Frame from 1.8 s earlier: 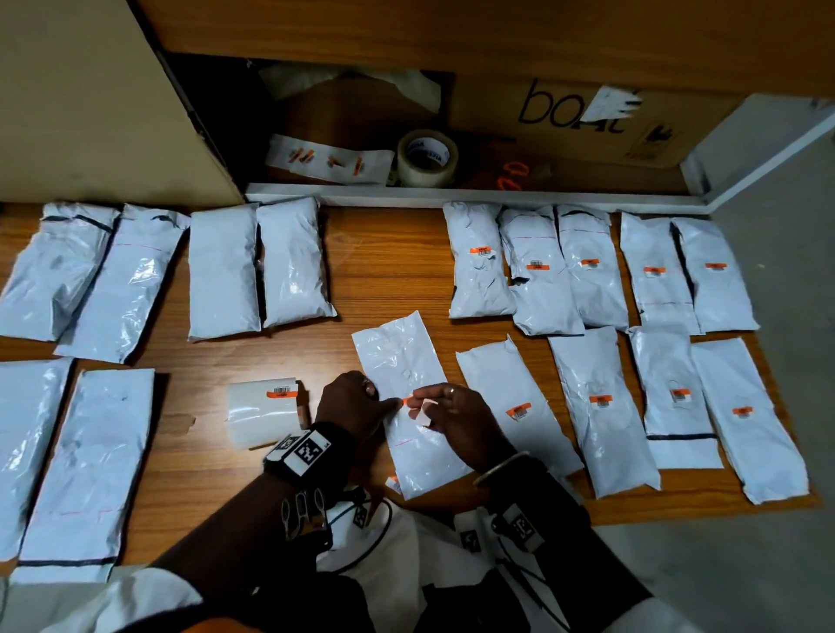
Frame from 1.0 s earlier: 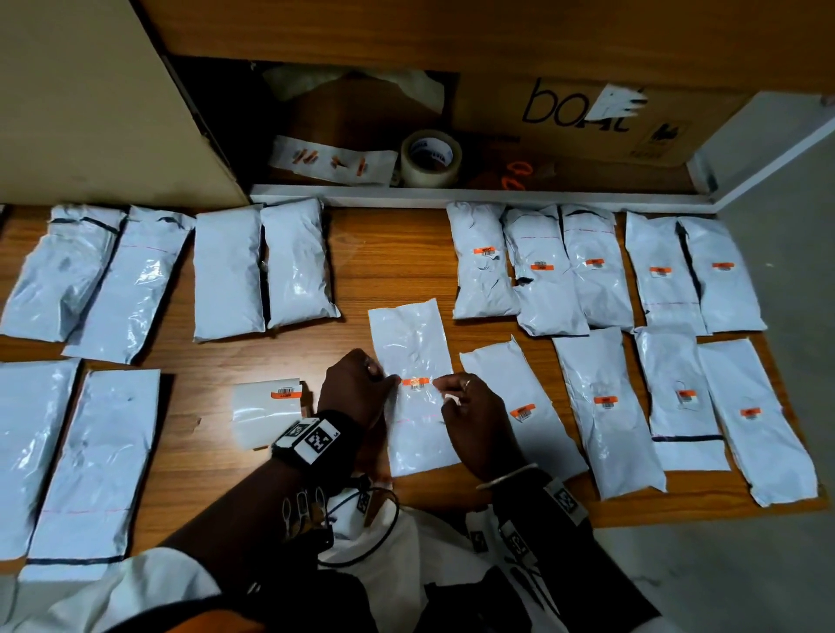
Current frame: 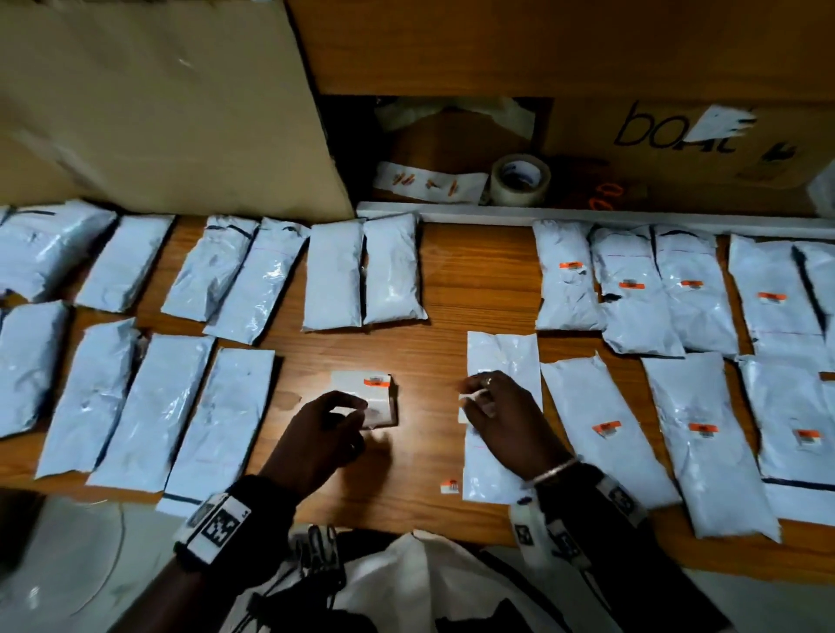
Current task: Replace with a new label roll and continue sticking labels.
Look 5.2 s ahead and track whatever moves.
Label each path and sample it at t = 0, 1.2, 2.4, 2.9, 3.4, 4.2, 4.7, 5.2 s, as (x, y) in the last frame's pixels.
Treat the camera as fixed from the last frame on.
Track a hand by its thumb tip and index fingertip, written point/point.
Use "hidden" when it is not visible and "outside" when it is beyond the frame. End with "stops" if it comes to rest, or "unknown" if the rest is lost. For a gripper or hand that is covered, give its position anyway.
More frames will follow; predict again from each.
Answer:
plump white bag: (393, 269) (395, 402) (405, 396) stops
curled label roll: (364, 397) (327, 386) (315, 371) stops
orange barcode label: hidden hidden (397, 411) (399, 409) (388, 420) (394, 390) (413, 396) (407, 401)
left hand: (359, 414)/(366, 415) (341, 420)/(350, 407) (376, 405)/(379, 404) (366, 407)/(380, 393) (381, 397)/(389, 388) (387, 374)/(386, 363) (397, 387)/(397, 370) (392, 401)/(392, 384)
right hand: (465, 402)/(459, 390) (398, 436)/(414, 443) (418, 387)/(412, 424) (407, 401)/(414, 386) (395, 409)/(411, 399) (401, 402)/(418, 409) (420, 398)/(423, 403) (418, 405)/(418, 414)

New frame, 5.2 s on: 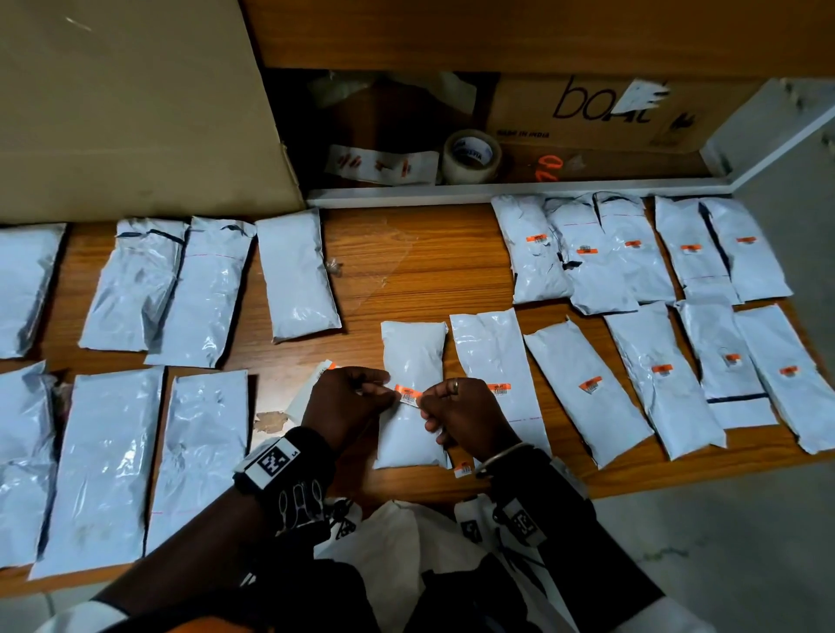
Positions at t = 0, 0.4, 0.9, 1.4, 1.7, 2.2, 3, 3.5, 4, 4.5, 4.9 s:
plump white bag: (412, 393) (412, 393) (413, 391) (413, 392) (425, 320) (453, 243) stops
smooth white bag: (298, 274) (298, 274) (298, 274) (298, 274) (298, 274) (298, 274) (298, 274) (291, 273) (295, 299) (346, 430) (308, 458)
curled label roll: (308, 389) (308, 389) (308, 389) (308, 389) hidden hidden (320, 398) (395, 306) (398, 296) stops
orange barcode label: (408, 395) (412, 398) (412, 397) (409, 399) (421, 325) (453, 244) stops
left hand: (394, 399)/(391, 382) (403, 384)/(397, 398) (403, 391)/(382, 396) (396, 393)/(375, 392) (409, 341)/(400, 334) (435, 274)/(430, 257) (238, 432)/(260, 435) (264, 335)/(269, 312) (299, 345)/(278, 335) (304, 440)/(306, 459) (282, 475)/(272, 432)
right hand: (423, 398)/(423, 407) (427, 397)/(430, 406) (436, 390)/(449, 387) (412, 419)/(436, 397) (437, 349)/(442, 332) (460, 279)/(472, 250) (327, 386)/(338, 362) (419, 309)/(424, 302) (323, 352)/(335, 340) (370, 467)/(385, 455) (340, 451)/(342, 445)

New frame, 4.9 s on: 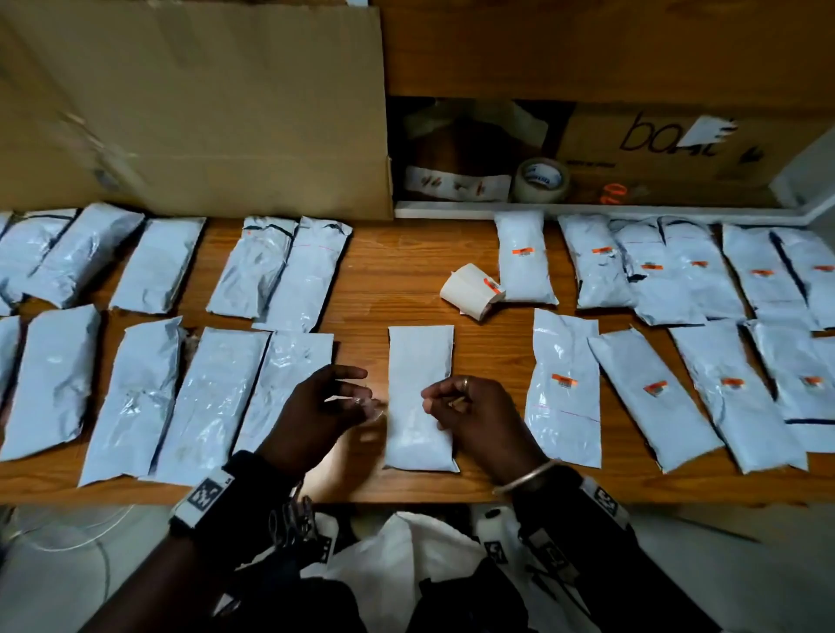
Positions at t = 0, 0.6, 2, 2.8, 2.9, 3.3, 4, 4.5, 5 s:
curled label roll: (471, 291) (471, 291) (415, 375) (376, 351) (365, 353) (359, 344) stops
orange barcode label: hidden hidden hidden (448, 325) (444, 342) (416, 366) (414, 391) (417, 397) (421, 396)
left hand: (371, 418)/(365, 382) (384, 397)/(384, 382) (408, 327)/(397, 317) (377, 324)/(368, 311) (375, 336)/(366, 316) (400, 349)/(407, 356) (404, 381)/(407, 365) (408, 392)/(405, 377) (409, 400)/(405, 387)
right hand: (424, 400)/(425, 396) (383, 406)/(393, 399) (426, 347)/(426, 324) (454, 327)/(457, 327) (448, 342)/(450, 340) (415, 378)/(423, 357) (418, 404)/(445, 377) (436, 406)/(443, 384) (430, 397)/(446, 384)

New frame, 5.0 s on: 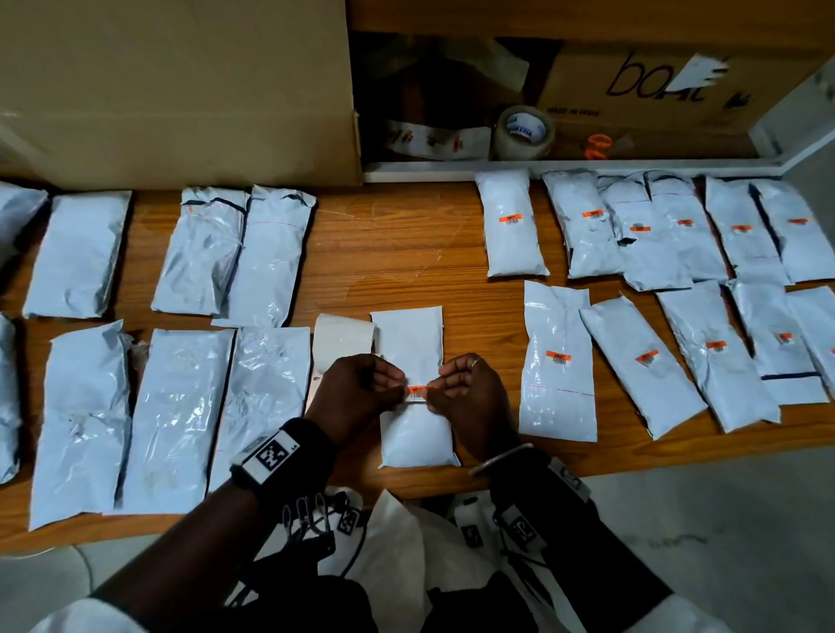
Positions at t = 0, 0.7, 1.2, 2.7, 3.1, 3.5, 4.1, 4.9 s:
smooth white bag: (414, 385) (414, 385) (414, 385) (478, 374) (489, 372) (480, 382) (460, 367) (460, 367)
orange barcode label: (416, 393) (418, 376) (413, 387) (475, 374) (486, 370) (472, 377) (479, 375) (479, 375)
left hand: (404, 399)/(398, 384) (408, 394)/(395, 380) (406, 387)/(399, 395) (459, 398)/(443, 388) (460, 401)/(449, 392) (456, 447)/(453, 410) (406, 412)/(409, 411) (294, 385)/(285, 344)
right hand: (427, 393)/(443, 378) (421, 379)/(442, 363) (423, 384)/(440, 364) (486, 380)/(502, 364) (528, 369)/(525, 355) (511, 378)/(504, 368) (517, 427)/(543, 452) (353, 351)/(364, 352)

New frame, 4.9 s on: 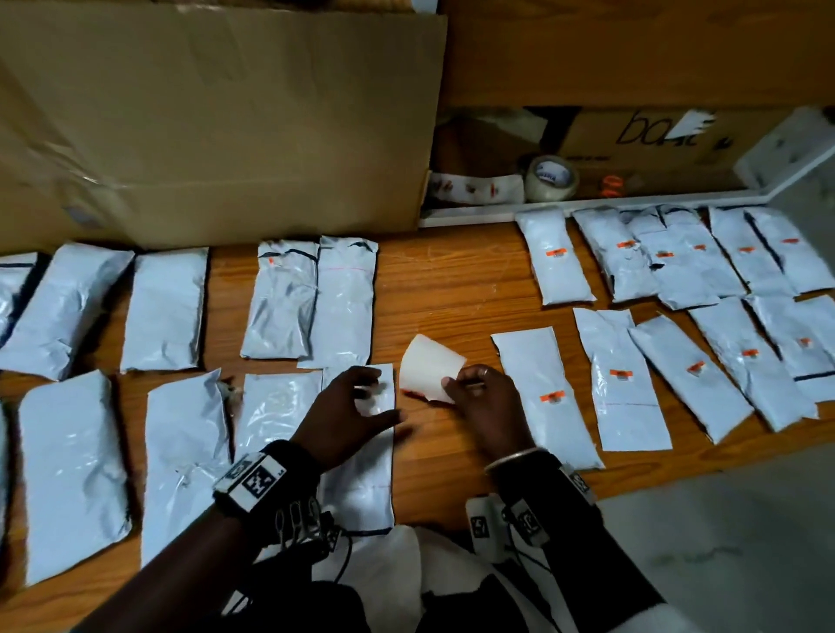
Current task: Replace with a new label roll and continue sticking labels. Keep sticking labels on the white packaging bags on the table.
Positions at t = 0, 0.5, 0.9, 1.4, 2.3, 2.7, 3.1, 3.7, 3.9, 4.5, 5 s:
curled label roll: (432, 368) (458, 390) (453, 401) (450, 390) (455, 381) (448, 387) (443, 393) stops
orange barcode label: hidden hidden hidden hidden (546, 359) (527, 369) (476, 406) (360, 434) (332, 419) (342, 422) (354, 440)
left hand: (406, 418)/(384, 381) (451, 397)/(434, 396) (452, 389)/(446, 385) (442, 381)/(436, 383) (453, 367)/(446, 373) (455, 379)/(443, 373) (429, 413)/(419, 398) (361, 439)/(354, 441) (332, 426)/(331, 422) (329, 421)/(328, 431) (343, 445)/(340, 453)
right hand: (446, 382)/(455, 382) (491, 351)/(497, 354) (476, 383)/(475, 375) (476, 380)/(480, 379) (546, 360)/(544, 355) (531, 367)/(533, 360) (479, 401)/(469, 394) (371, 430)/(358, 414) (358, 413)/(367, 406) (353, 414)/(357, 425) (351, 437)/(372, 439)

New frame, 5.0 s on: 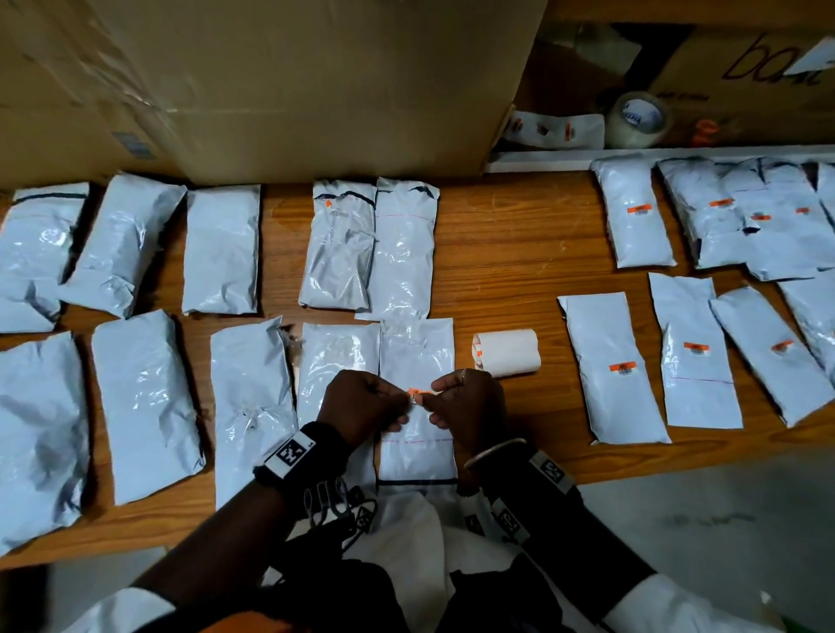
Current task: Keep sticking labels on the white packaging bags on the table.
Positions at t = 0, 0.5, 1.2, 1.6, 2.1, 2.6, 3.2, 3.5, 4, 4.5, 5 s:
white bag with black stripe: (417, 406) (417, 406) (417, 406) (417, 406) (419, 389) (542, 245) (560, 217) stops
curled label roll: (506, 352) (506, 352) (506, 352) (506, 352) (506, 352) (506, 352) (506, 352) (506, 352) (505, 366) (435, 380) (454, 359)
orange barcode label: (417, 395) (414, 398) (416, 399) (414, 400) (418, 383) (541, 230) (556, 206) stops
left hand: (407, 400)/(404, 408) (406, 396)/(401, 412) (405, 399)/(373, 395) (407, 396)/(385, 425) (399, 388)/(379, 384) (535, 235)/(519, 240) (540, 244)/(541, 229) (520, 217)/(529, 206) (504, 358)/(477, 389) (414, 367)/(400, 401) (428, 397)/(426, 357)
right hand: (414, 393)/(435, 395) (417, 397)/(428, 401) (426, 390)/(455, 393) (424, 397)/(453, 393) (440, 408)/(464, 384) (575, 273)/(589, 261) (594, 243)/(592, 229) (598, 241)/(600, 229) (519, 358)/(529, 353) (457, 401)/(463, 392) (487, 347)/(503, 327)

